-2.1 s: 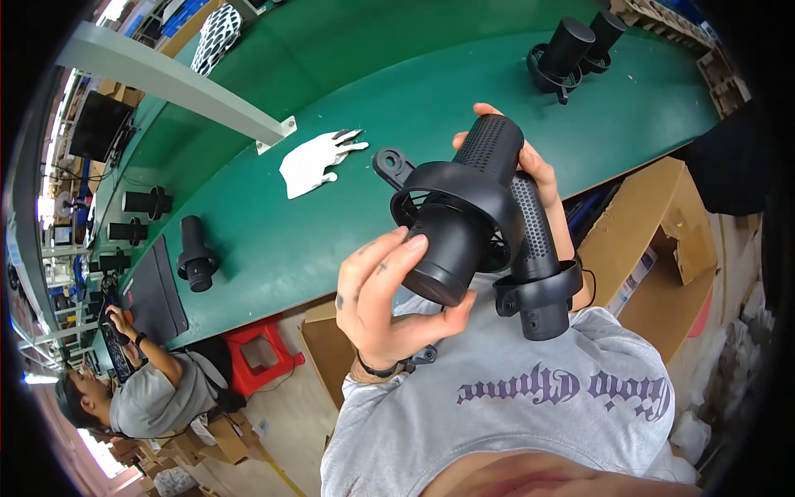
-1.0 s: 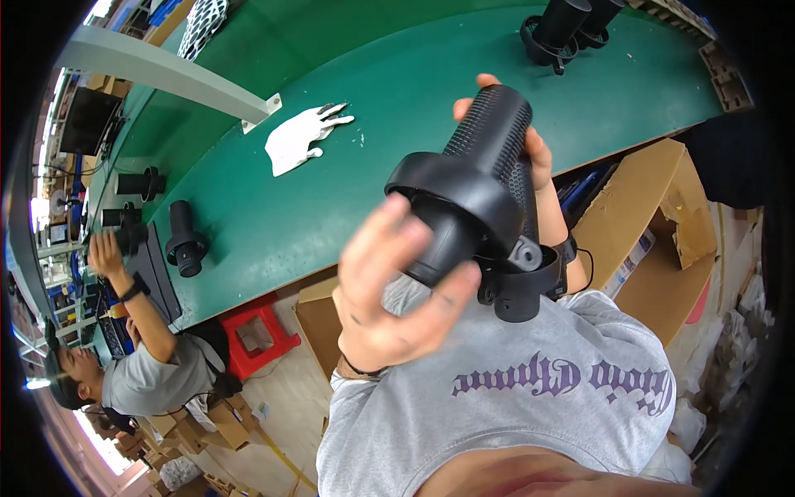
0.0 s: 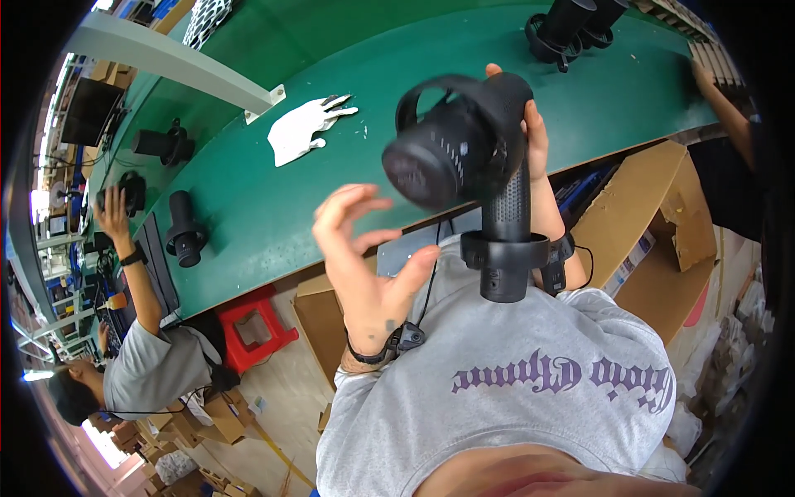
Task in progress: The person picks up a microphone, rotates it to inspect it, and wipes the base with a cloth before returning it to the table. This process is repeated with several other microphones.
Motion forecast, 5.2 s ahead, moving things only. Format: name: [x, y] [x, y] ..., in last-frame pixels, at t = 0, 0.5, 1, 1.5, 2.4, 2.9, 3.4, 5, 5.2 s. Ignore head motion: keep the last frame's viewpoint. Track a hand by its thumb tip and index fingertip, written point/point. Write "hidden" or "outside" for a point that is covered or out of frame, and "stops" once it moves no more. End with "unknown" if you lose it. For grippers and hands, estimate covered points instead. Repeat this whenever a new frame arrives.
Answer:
black microphone with shock mount: [460, 137] [483, 47] [494, 41] [475, 47] [588, 77] [642, 110] [673, 96] [641, 43] [641, 43]
black microphone with shock mount: [506, 236] [488, 184] [500, 181] [494, 193] [530, 216] [574, 208] [661, 166] [653, 84] [653, 84]
black microphone with shock mount: [164, 144] [164, 144] [164, 144] [164, 144] [164, 144] [164, 144] [164, 144] [164, 144] [163, 124]
left hand: [450, 248]/[368, 190] [496, 259]/[425, 197] [471, 269]/[503, 251] [475, 275]/[492, 292] [524, 322]/[539, 311] [580, 310]/[584, 295] [401, 251]/[404, 241] [193, 121]/[155, 118] [198, 78]/[176, 74]
right hand: [539, 96]/[488, 70] [562, 86]/[514, 74] [574, 85]/[527, 69] [564, 86]/[518, 70] [598, 110]/[561, 83] [633, 120]/[607, 71] [688, 96]/[708, 88] [507, 102]/[499, 96] [459, 136]/[454, 133]

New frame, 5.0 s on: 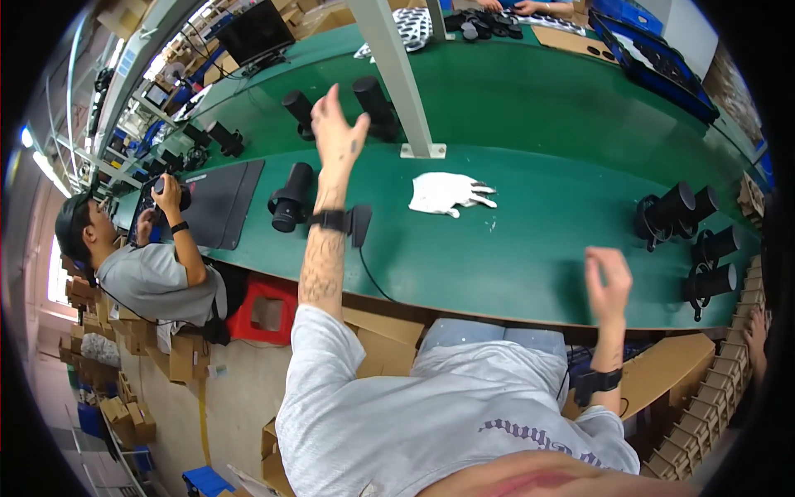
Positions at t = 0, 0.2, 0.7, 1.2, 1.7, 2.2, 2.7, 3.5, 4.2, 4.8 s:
black microphone with shock mount: [376, 109] [383, 114] [325, 145] [356, 265] [445, 338] [453, 345] [461, 345] [472, 342] [469, 338] [469, 356]
black microphone with shock mount: [302, 114] [302, 114] [319, 114] [360, 164] [464, 280] [476, 293] [488, 294] [489, 288] [494, 278] [518, 295]
left hand: [369, 120]/[340, 91] [386, 87]/[369, 68] [315, 98]/[292, 80] [291, 183]/[298, 159] [395, 266]/[396, 222] [404, 257]/[407, 191] [418, 244]/[439, 201] [411, 261]/[415, 203] [422, 256]/[418, 205] [457, 258]/[466, 227]
right hand: [603, 260]/[601, 253] [557, 267]/[555, 263] [554, 264]/[552, 261] [538, 270]/[547, 238] [502, 331]/[553, 267] [515, 347]/[546, 321] [530, 336]/[516, 366] [520, 344]/[563, 296] [522, 351]/[576, 294] [561, 281]/[552, 275]

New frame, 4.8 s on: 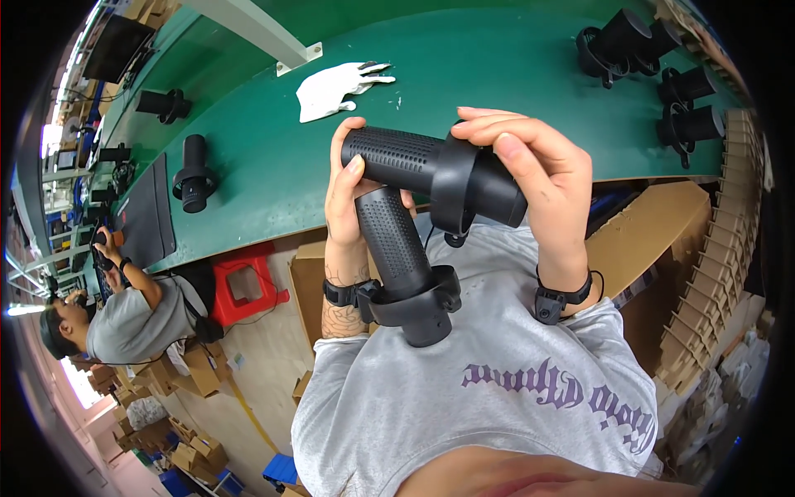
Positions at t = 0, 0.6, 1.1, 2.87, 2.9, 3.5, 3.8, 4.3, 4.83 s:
black microphone with shock mount: [405, 271] [412, 265] [410, 208] [402, 203] [403, 204] [401, 204] [390, 201] [469, 63] [540, 62]
black microphone with shock mount: [441, 174] [440, 177] [342, 85] [264, 99] [265, 100] [302, 85] [309, 69] [531, 1] [554, 6]
left hand: [356, 157]/[361, 117] [345, 164]/[342, 120] [290, 151]/[303, 123] [253, 192]/[245, 163] [252, 193]/[244, 163] [266, 174]/[266, 147] [258, 145]/[255, 119] outside [601, 11]/outside
right hand: [491, 139]/[477, 135] [505, 135]/[492, 109] [470, 252]/[474, 165] [463, 264]/[481, 190] [461, 262]/[482, 190] [477, 255]/[509, 213] [614, 137]/[627, 116] [618, 131]/[617, 126] [617, 136]/[623, 125]

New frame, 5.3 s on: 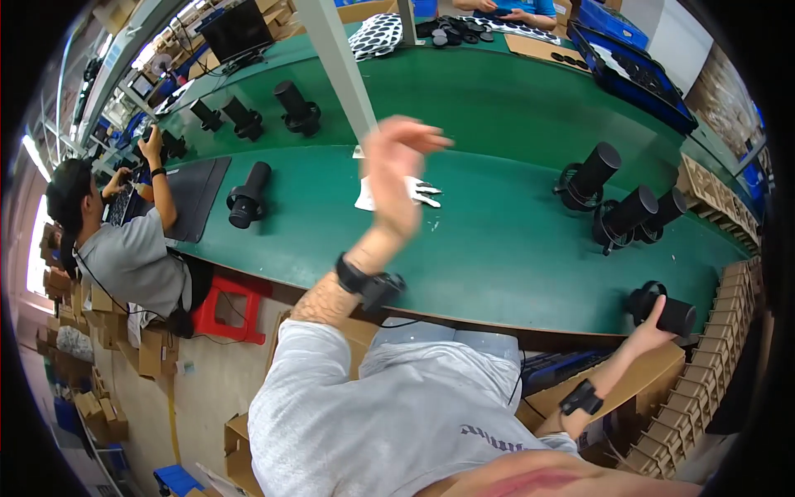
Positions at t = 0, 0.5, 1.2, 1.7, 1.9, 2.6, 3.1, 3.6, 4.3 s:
black microphone with shock mount: [661, 311] [659, 280] [659, 280] [659, 280] [659, 280] hidden hidden hidden hidden
black microphone with shock mount: [297, 109] [308, 105] [464, 314] [482, 313] [480, 315] [491, 317] [490, 325] [489, 345] [660, 277]
left hand: [410, 159]/[411, 126] [308, 115]/[313, 125] [425, 325]/[424, 327] [445, 377]/[431, 314] [455, 382]/[429, 315] [449, 367]/[438, 324] [456, 382]/[464, 393] [459, 401]/[457, 406] [243, 205]/[230, 216]
right hand: [662, 293]/[676, 300] [661, 296]/[684, 310] [491, 264]/[482, 250] [543, 269]/[538, 259] [542, 274]/[536, 262] [558, 282]/[555, 261] [559, 285]/[551, 262] [538, 285]/[513, 268] [686, 271]/[696, 280]

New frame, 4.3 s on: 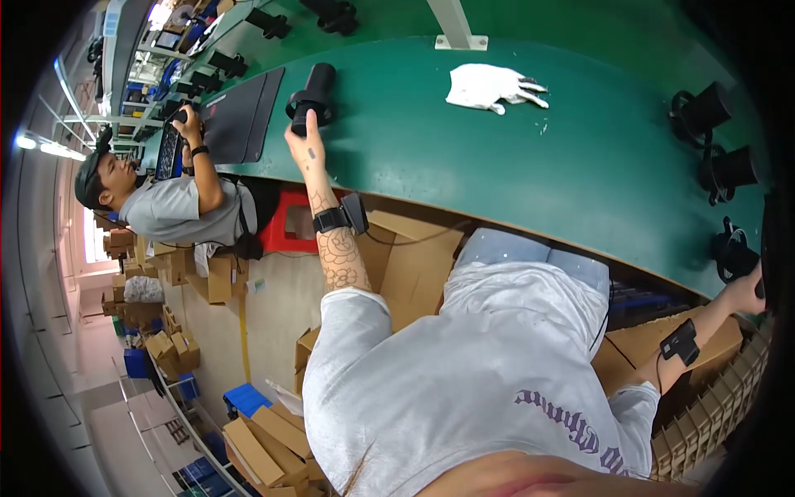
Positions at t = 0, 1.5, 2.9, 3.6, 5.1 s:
black microphone with shock mount: [312, 101] [408, 203] [435, 169] [504, 145] [560, 165]
white glove used as a cloth: [488, 86] [488, 86] [509, 84] [611, 242] [620, 252]
left hand: [321, 103]/[305, 117] [397, 243]/[456, 220] [435, 209]/[477, 193] [485, 169]/[545, 180] [543, 206]/[590, 214]

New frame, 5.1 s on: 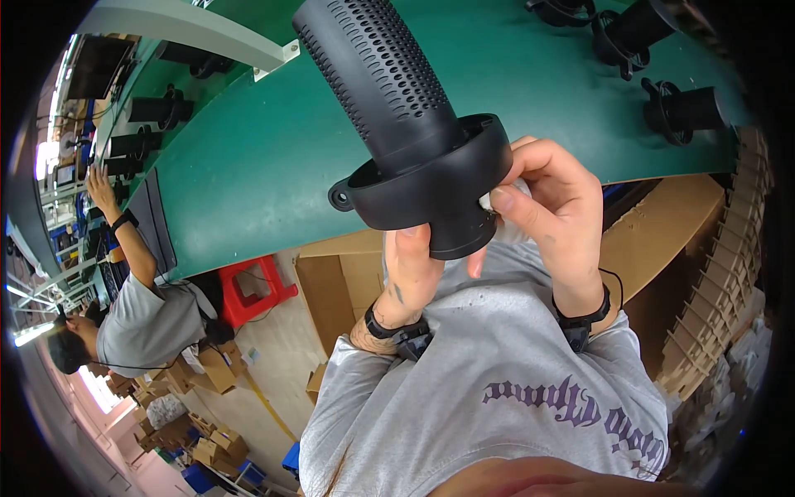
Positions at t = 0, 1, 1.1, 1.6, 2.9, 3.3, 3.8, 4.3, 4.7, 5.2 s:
black microphone with shock mount: [407, 137] [404, 139] [406, 141] [404, 134] [435, 136] [436, 138] [453, 143] [444, 159] [392, 155] [308, 192]
white glove used as a cloth: [509, 209] [494, 234] [494, 233] [499, 230] [502, 248] [515, 230] [554, 232] [548, 245] [536, 234] [525, 168]
left hand: [382, 217]/[467, 170] [402, 220]/[458, 172] [404, 219]/[452, 170] [398, 198]/[467, 158] [408, 190]/[448, 148] [367, 179]/[473, 146] [370, 178]/[491, 161] [366, 201]/[491, 187] [324, 207]/[444, 182] [279, 236]/[353, 202]
right hand: [494, 198]/[500, 176] [466, 240]/[468, 156] [466, 240]/[469, 154] [482, 236]/[463, 150] [484, 173]/[471, 146] [497, 158]/[503, 174] [535, 210]/[546, 195] [521, 236]/[534, 209] [522, 191]/[516, 158] [542, 149]/[562, 130]

